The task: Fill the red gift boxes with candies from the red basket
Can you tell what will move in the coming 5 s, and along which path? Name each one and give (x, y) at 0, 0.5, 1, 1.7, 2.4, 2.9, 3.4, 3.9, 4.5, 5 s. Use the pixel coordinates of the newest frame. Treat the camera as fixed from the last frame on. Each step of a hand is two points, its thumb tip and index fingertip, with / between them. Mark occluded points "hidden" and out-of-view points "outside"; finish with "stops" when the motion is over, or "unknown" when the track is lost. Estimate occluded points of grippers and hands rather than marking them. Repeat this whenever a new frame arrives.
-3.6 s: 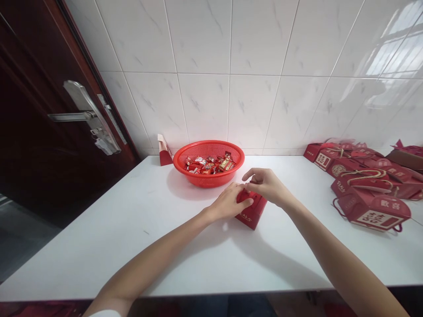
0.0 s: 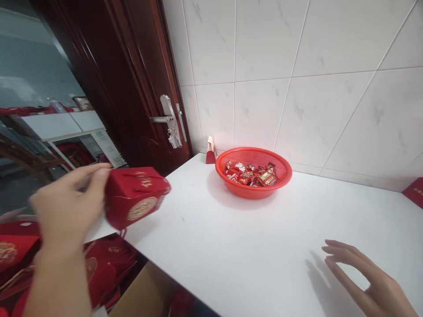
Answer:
red gift box with cord handles: (193, 228) (246, 221) (253, 230) (259, 227) (259, 218) (265, 216) (267, 216) (258, 221) (261, 227) (257, 224)
right hand: (327, 264)/(323, 259) (291, 232)/(282, 219) (265, 219)/(248, 222) (261, 209)/(275, 221) (265, 209)/(268, 219) (275, 207)/(272, 217) (283, 218)/(281, 212) (269, 237)/(265, 210) (266, 246)/(264, 210) (266, 220)/(268, 205)

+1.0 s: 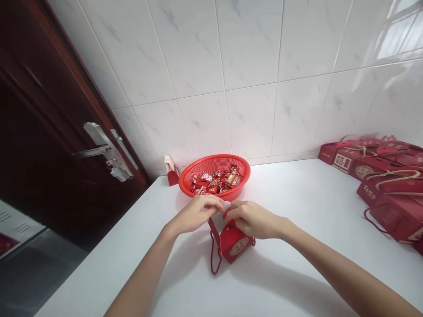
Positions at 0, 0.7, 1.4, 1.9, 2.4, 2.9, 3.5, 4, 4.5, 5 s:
red gift box with cord handles: (233, 236) (237, 231) (235, 222) (240, 218) (241, 216) (235, 225) (239, 230) (235, 228) (238, 233) (240, 220)
left hand: (222, 208)/(225, 217) (213, 218)/(225, 214) (210, 216)/(221, 214) (226, 198)/(224, 208) unknown
right hand: (239, 221)/(226, 231) (232, 213)/(246, 219) (237, 211)/(241, 220) (244, 206)/(244, 215) (252, 213)/(249, 208) (245, 237)/(237, 212) (246, 246)/(237, 212) (238, 221)/(238, 207) (231, 209)/(237, 206) (250, 212)/(237, 200)

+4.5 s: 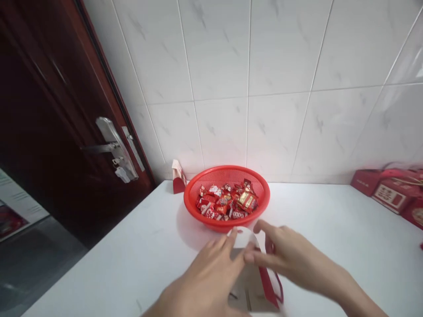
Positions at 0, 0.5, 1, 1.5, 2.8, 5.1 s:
red gift box with cord handles: (251, 277) (254, 256) (244, 271) stops
bunch of red-wrapped candies: hidden hidden hidden hidden (222, 189) (234, 185)
left hand: outside/(250, 243) (237, 282)/(249, 235) (241, 258)/(250, 234) (213, 204)/(212, 194) (221, 186)/(222, 184) (231, 190)/(230, 181)
right hand: (248, 248)/(255, 241) (273, 255)/(254, 230) (267, 225)/(267, 226) (267, 213)/(265, 217) (264, 212)/(263, 216) unknown

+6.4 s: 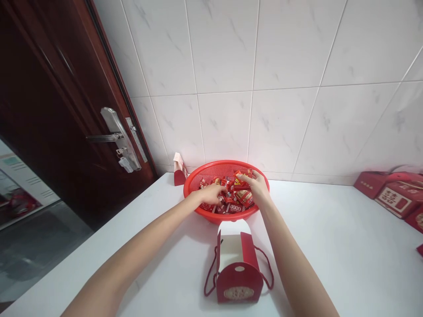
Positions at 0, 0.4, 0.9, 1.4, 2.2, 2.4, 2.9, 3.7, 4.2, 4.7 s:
bunch of red-wrapped candies: (243, 180) (243, 180) (242, 181) (245, 178) (244, 177) (244, 176) (244, 177) (247, 176) (256, 170) (260, 168)
left hand: (220, 205)/(228, 195) (228, 192)/(227, 186) (228, 179)/(227, 179) (222, 175)/(227, 171) (228, 183)/(230, 176) (224, 212)/(232, 204) (220, 214)/(226, 210) (225, 184)/(225, 169) (221, 212)/(228, 212) (226, 218)/(234, 219)
right hand: (237, 174)/(241, 171) (238, 173)/(242, 171) (237, 173)/(242, 173) (241, 170)/(242, 170) (240, 172)/(243, 170) (242, 170)/(246, 169) (241, 171)/(245, 169) (244, 169)/(247, 169) (254, 164)/(254, 163) (258, 162)/(258, 161)

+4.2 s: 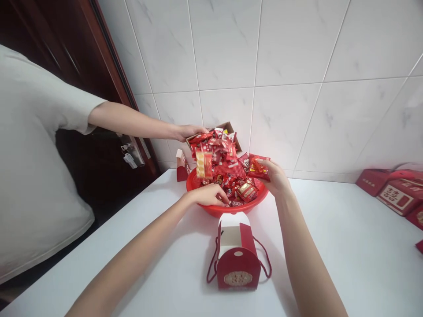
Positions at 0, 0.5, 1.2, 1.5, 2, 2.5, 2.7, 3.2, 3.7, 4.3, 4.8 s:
bunch of red-wrapped candies: (256, 166) (260, 164) (261, 165) (262, 165) (260, 165) (258, 167) (256, 167) (253, 169) (249, 173) (240, 176) (238, 175)
left hand: (222, 206)/(229, 207) (227, 212)/(235, 214) (233, 207)/(229, 209) (237, 195)/(231, 198) (233, 184)/(225, 185) (230, 179)/(227, 177) (230, 174)/(229, 174) (234, 168)/(236, 164) (232, 166)/(229, 165) (230, 166)/(229, 166) (228, 166)/(233, 172)
right hand: (255, 160)/(255, 159) (258, 158)/(258, 157) (259, 159)/(260, 157) (260, 159)/(262, 157) (259, 160)/(260, 158) (257, 161)/(258, 158) (255, 161)/(256, 160) (250, 163)/(253, 162) (245, 166)/(248, 166) (234, 169)/(237, 169) (232, 171)/(237, 168)

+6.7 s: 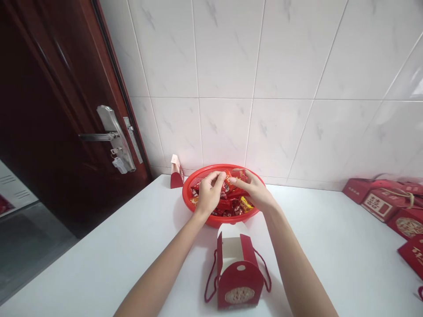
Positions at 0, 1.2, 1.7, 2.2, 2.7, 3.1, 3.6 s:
bunch of red-wrapped candies: (236, 182) (253, 195) (249, 196) (246, 195) (243, 195) (239, 195) (240, 222)
left hand: (226, 172)/(226, 181) (242, 190)/(246, 183) (246, 190)/(244, 188) (239, 185)/(239, 186) (238, 185)/(238, 186) (232, 176)/(231, 182) (242, 203)/(234, 207)
right hand: (230, 178)/(230, 174) (251, 197)/(252, 187) (246, 201)/(247, 190) (247, 186)/(243, 186) (236, 203)/(239, 183) (235, 205)/(236, 179) (238, 237)/(233, 218)

